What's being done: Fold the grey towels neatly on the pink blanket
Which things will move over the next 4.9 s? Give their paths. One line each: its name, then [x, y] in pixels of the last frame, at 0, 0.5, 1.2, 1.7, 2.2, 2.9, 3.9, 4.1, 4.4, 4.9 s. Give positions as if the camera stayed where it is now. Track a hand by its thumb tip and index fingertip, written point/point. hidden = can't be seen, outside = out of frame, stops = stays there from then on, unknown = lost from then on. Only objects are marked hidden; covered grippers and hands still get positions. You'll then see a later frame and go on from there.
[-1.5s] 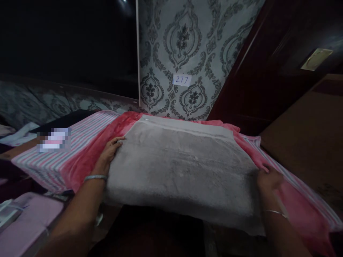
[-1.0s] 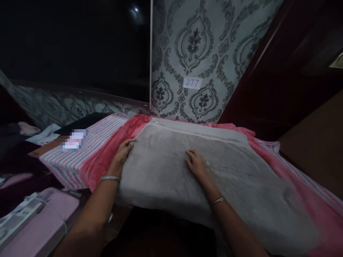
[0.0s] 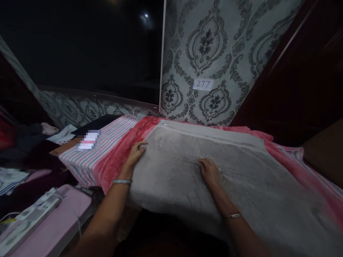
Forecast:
grey towel: [212, 173] [209, 174] [206, 173] [204, 171] [197, 169] [195, 166] stops
left hand: [144, 149]/[146, 144] [144, 143]/[144, 143] [144, 145]/[144, 146] [181, 158]/[183, 153] [190, 157]/[190, 158] stops
right hand: [200, 163]/[196, 162] [200, 161]/[197, 161] [200, 161]/[196, 161] [199, 160]/[196, 159] [210, 162]/[207, 159] [261, 176]/[255, 172] [313, 192]/[302, 179] [315, 192]/[303, 182] [314, 191]/[305, 186] [314, 192]/[303, 184]

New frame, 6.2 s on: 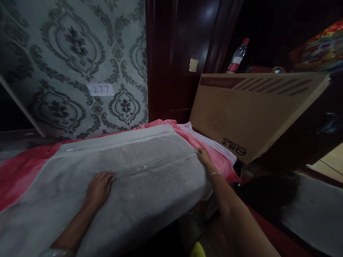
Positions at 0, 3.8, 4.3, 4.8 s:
grey towel: [123, 184] [139, 233] [132, 182] [131, 169]

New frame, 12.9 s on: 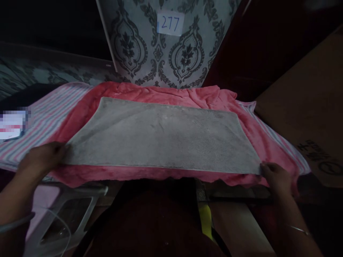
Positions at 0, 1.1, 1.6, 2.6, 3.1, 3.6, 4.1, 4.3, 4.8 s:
left hand: [66, 142]/[62, 148] [138, 157]/[142, 142] [129, 165]/[131, 150] [102, 102]/[101, 104] [102, 101]/[101, 101] [115, 130]/[114, 118] unknown

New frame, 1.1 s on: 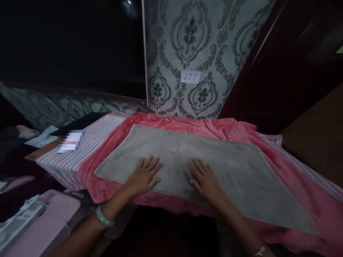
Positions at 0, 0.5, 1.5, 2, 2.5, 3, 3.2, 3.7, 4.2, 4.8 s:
left hand: [158, 179]/[163, 165] [150, 187]/[153, 171] [134, 127]/[133, 129] [135, 126]/[133, 126] [141, 151]/[141, 141] unknown
right hand: [190, 180]/[186, 165] [162, 182]/[157, 169] [141, 195]/[131, 178] [141, 193]/[132, 178] [142, 197]/[133, 183] [188, 173]/[183, 161] [211, 178]/[211, 164] [253, 184]/[255, 174] [244, 168]/[245, 160] [240, 149]/[242, 144]

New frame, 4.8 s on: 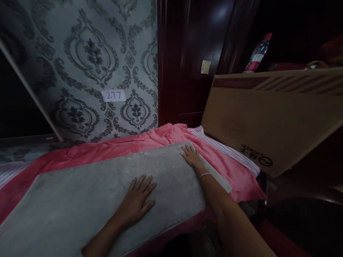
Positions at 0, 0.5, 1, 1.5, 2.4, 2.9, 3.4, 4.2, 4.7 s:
left hand: [153, 203]/[157, 185] [154, 204]/[157, 185] [139, 174]/[139, 163] [100, 174]/[99, 166] [125, 185]/[125, 173] [45, 228]/[44, 212] [84, 217]/[86, 201] outside/[113, 236] [146, 242]/[152, 216]
right hand: [181, 153]/[181, 147] [168, 155]/[168, 148] [153, 162]/[152, 154] [177, 153]/[176, 147] [145, 178]/[143, 167] [189, 171]/[189, 162] [174, 178]/[173, 167] [158, 222]/[148, 206] [179, 203]/[174, 188]

